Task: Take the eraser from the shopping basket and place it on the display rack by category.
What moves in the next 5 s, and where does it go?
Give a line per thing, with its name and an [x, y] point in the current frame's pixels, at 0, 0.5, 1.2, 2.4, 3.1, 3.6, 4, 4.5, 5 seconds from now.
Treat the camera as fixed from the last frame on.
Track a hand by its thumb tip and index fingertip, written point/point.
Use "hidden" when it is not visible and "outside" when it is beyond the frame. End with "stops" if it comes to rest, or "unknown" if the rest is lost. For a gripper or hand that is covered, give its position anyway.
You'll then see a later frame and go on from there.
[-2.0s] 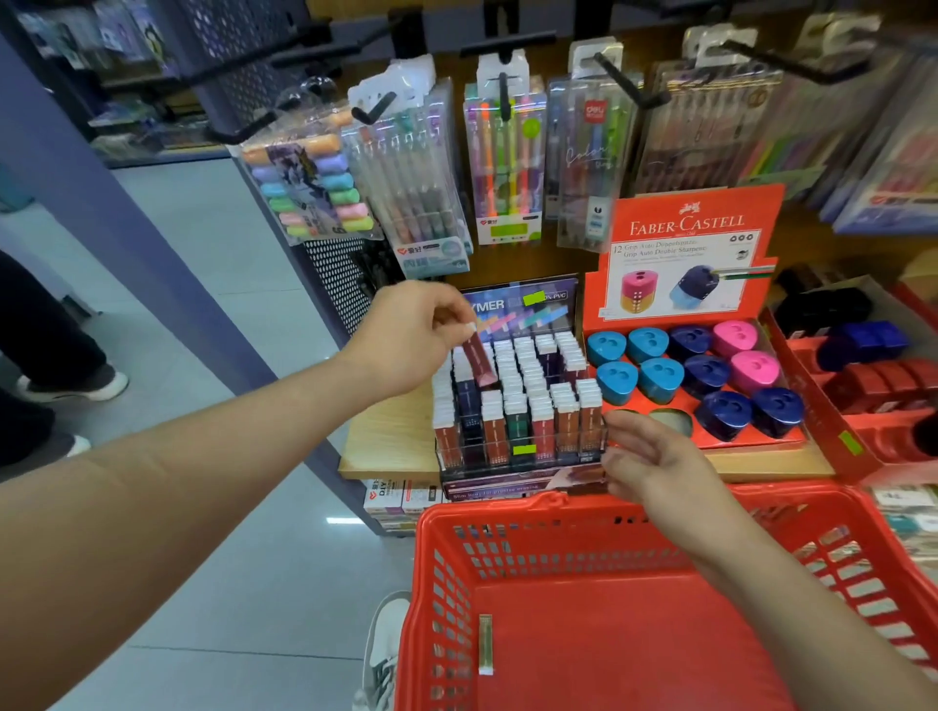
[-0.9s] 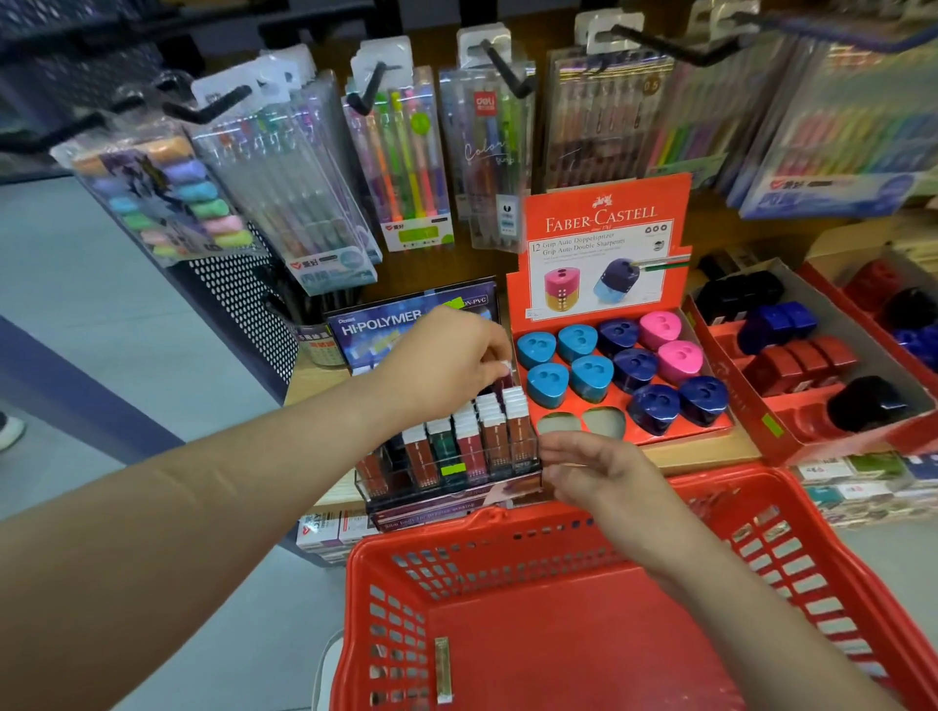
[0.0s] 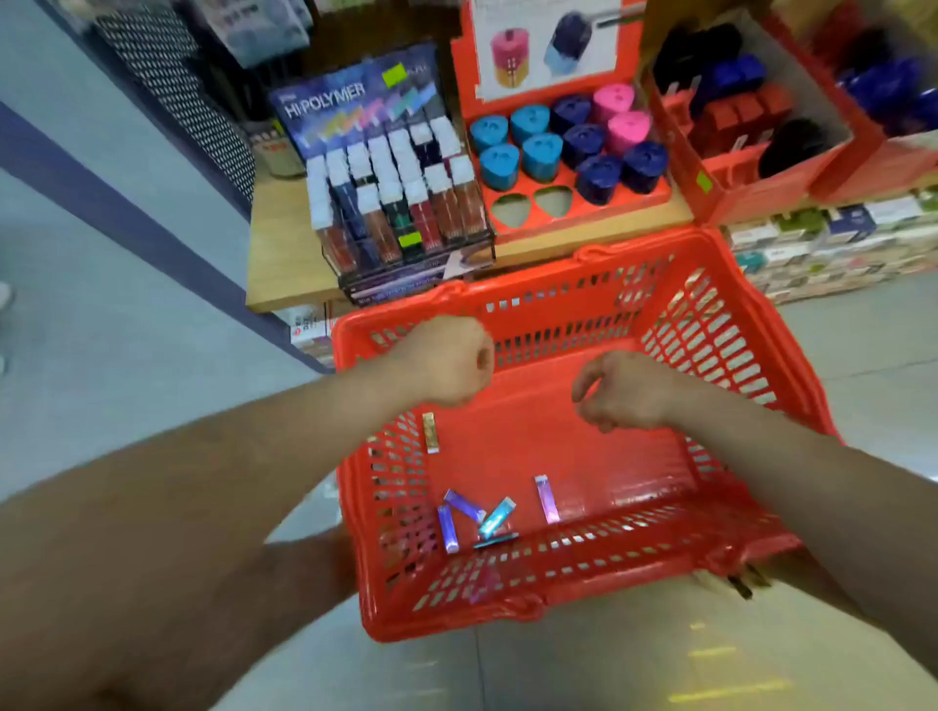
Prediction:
gold lead refill case: [429, 432] [429, 432] [429, 432] [439, 420] [448, 357] [464, 255] [425, 182] [410, 121] [385, 218]
teal lead refill case: [497, 516] [504, 495] [511, 474] [446, 420] [500, 346] [367, 208] [285, 151] [338, 202] [361, 130]
teal lead refill case: [495, 540] hidden hidden hidden hidden [524, 276] [458, 251] [423, 262] [428, 228]
purple lead refill case: [465, 506] [463, 488] [462, 464] [514, 465] [557, 344] [545, 271] [499, 293] [453, 278] [460, 250]
pink lead refill case: [547, 498] [549, 510] [562, 427] hidden [572, 397] [553, 350] [492, 346] [484, 333] [476, 319]
left hand: [479, 369]/[481, 377] [499, 523]/[499, 507] [503, 489]/[506, 472] [458, 428]/[431, 419] [536, 363]/[528, 358] [460, 257]/[449, 245] [371, 152]/[388, 172] [354, 99]/[372, 118] [365, 184]/[361, 188]
right hand: [587, 410]/[576, 410] [552, 504]/[528, 505] [554, 438]/[543, 431] [522, 448]/[517, 435] [518, 340]/[525, 347] [485, 271]/[480, 272] [461, 194]/[422, 240] [380, 276]/[390, 294] [376, 240]/[389, 235]

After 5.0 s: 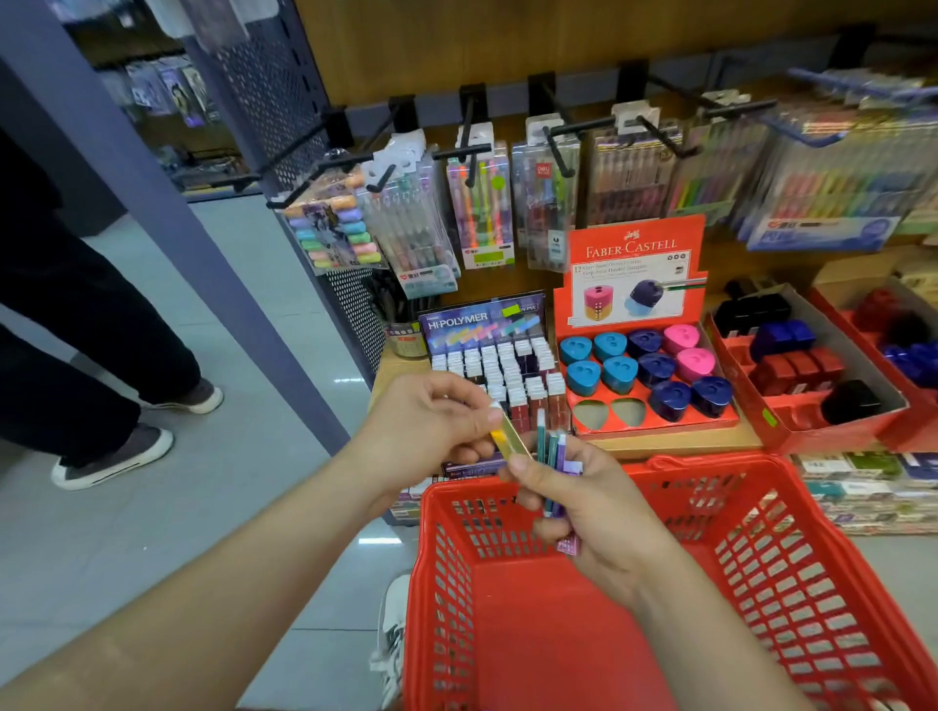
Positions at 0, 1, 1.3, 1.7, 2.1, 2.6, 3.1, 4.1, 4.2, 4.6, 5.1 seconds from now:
gold lead refill case: [509, 438] [500, 346] [519, 347] [525, 358] hidden hidden hidden hidden hidden hidden hidden
teal lead refill case: [541, 437] [584, 445] [597, 443] [602, 424] [608, 416] [587, 397] [545, 370] [498, 404] [499, 405] hidden hidden
teal lead refill case: [551, 466] [599, 468] [614, 465] [627, 445] [644, 434] [629, 409] [609, 410] [577, 421] [571, 421] [571, 425] [531, 384]
purple lead refill case: [560, 466] [611, 464] [627, 459] [642, 440] [657, 432] [639, 423] [615, 433] [612, 444] [611, 446] stops
pink lead refill case: [569, 528] [619, 509] [635, 508] [647, 491] [648, 488] [632, 470] [615, 465] [625, 498] stops
left hand: [499, 414]/[494, 415] [488, 324]/[486, 325] [511, 324]/[510, 326] [525, 336]/[522, 339] [529, 351]/[526, 355] [560, 348]/[562, 364] [526, 353]/[530, 347] [490, 387]/[489, 382] [496, 393]/[494, 387] [509, 398]/[499, 388] [514, 379]/[516, 375]
right hand: [505, 461]/[512, 454] [583, 444]/[560, 438] [591, 446]/[574, 441] [599, 429]/[592, 434] [602, 426]/[607, 426] [585, 406]/[591, 400] [573, 410]/[566, 394] [568, 443]/[566, 435] [564, 441]/[564, 437] [566, 438]/[568, 407] [583, 435]/[572, 420]

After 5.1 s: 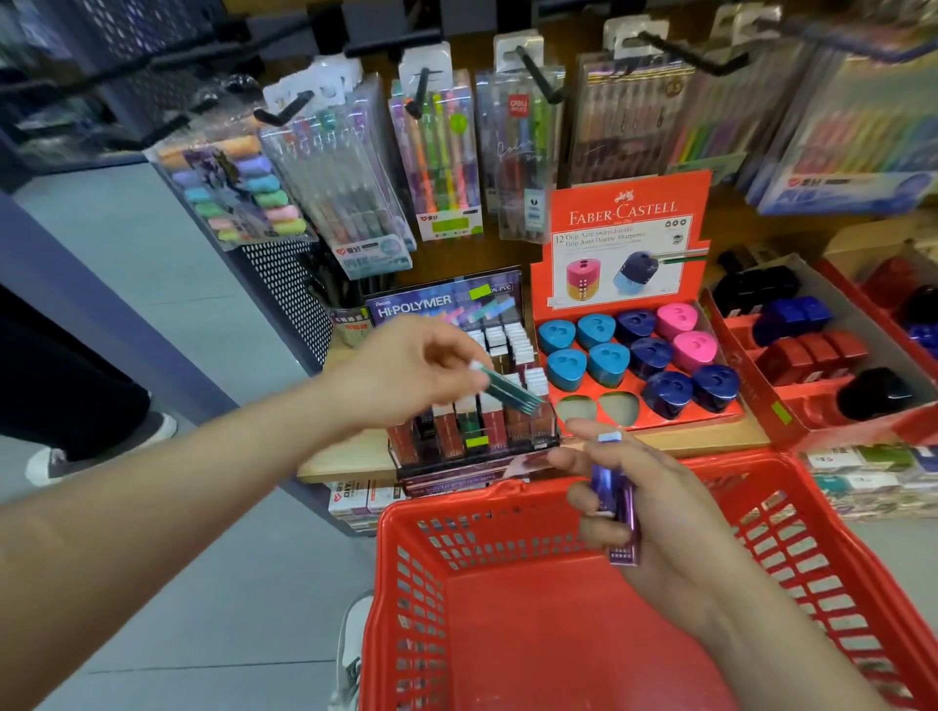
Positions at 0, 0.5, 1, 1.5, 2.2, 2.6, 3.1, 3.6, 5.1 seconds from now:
teal lead refill case: [507, 388] [457, 390] [465, 412] hidden hidden hidden hidden hidden hidden
purple lead refill case: [607, 475] [608, 472] [594, 484] [577, 483] [551, 454] [510, 400] [394, 359] [403, 358] [420, 413]
pink lead refill case: [624, 531] [636, 537] [627, 553] [625, 555] [623, 552] [585, 526] [583, 519] [596, 541] [532, 480]
left hand: [486, 384]/[488, 377] [448, 375]/[443, 364] [462, 393]/[463, 380] [478, 415]/[464, 399] [486, 400]/[466, 402] [476, 381]/[479, 376] [384, 332]/[391, 324] [392, 326]/[405, 320] [419, 379]/[434, 354]
right hand: [574, 453]/[559, 432] [589, 451]/[562, 437] [572, 464]/[547, 446] [560, 480]/[532, 468] [545, 486]/[531, 469] [521, 455]/[519, 430] [559, 516]/[544, 419] [562, 516]/[534, 465] [535, 505]/[524, 477]

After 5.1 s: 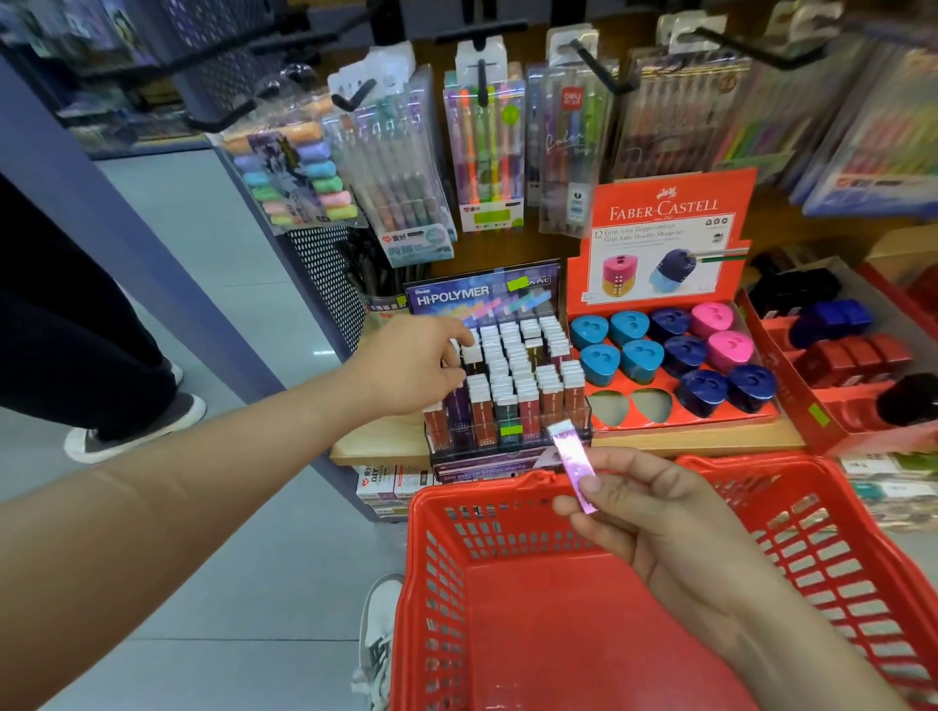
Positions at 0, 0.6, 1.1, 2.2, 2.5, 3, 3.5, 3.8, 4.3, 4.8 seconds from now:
pink lead refill case: [575, 466] [544, 436] [477, 353] [567, 351] [568, 352] hidden hidden hidden hidden hidden
purple lead refill case: outside outside outside outside outside outside [523, 703] [548, 674] [593, 622] [611, 538]
left hand: [458, 366]/[471, 343] [522, 407]/[527, 402] [466, 350]/[471, 327] [576, 345]/[551, 344] [568, 349]/[565, 337] [577, 462]/[580, 467] outside outside/[503, 699] [571, 610]/[569, 618] [589, 514]/[588, 512]
right hand: [579, 489]/[565, 464] [556, 474]/[555, 456] [596, 452]/[590, 423] [599, 444]/[592, 404] [620, 455]/[610, 424] [669, 518]/[652, 513] [625, 638]/[605, 625] [609, 708]/[590, 692] [587, 639]/[583, 634] [598, 527]/[597, 533]

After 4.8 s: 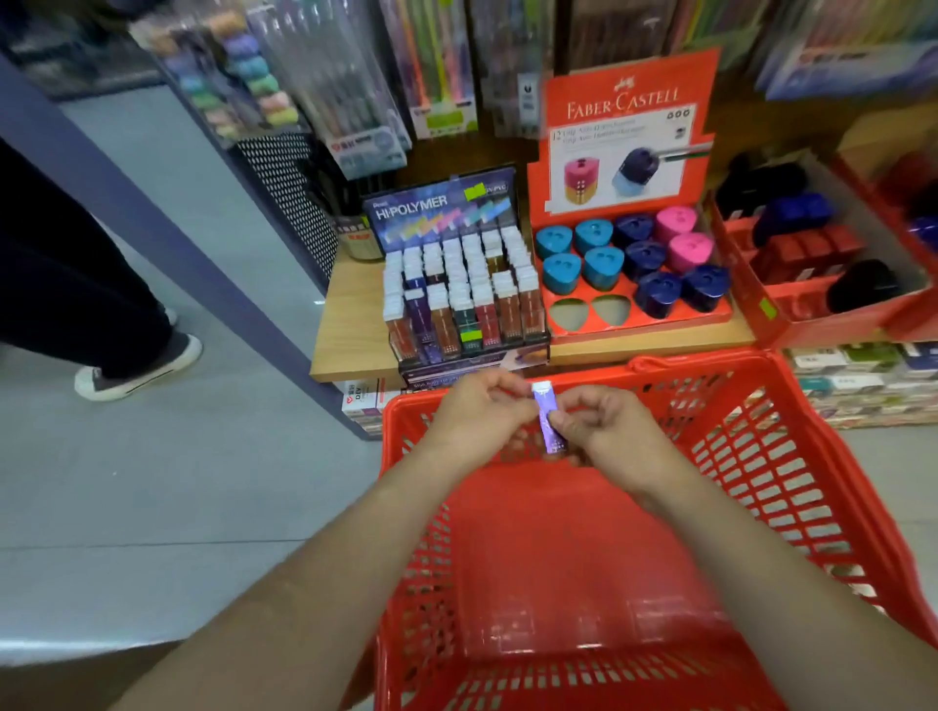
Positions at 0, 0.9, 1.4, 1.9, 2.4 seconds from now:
purple lead refill case: [548, 416] [373, 262] [398, 291] [401, 273] [401, 273]
Hi-Polymer display rack: [459, 286] [459, 286] [459, 286] [460, 285] [470, 265]
left hand: [540, 406]/[538, 403] [386, 257]/[393, 258] [421, 292]/[419, 287] [388, 270]/[415, 309] [396, 253]/[410, 273]
right hand: [549, 417]/[546, 421] [549, 348]/[541, 313] [550, 347]/[542, 310] [536, 356]/[518, 329] [545, 351]/[543, 305]

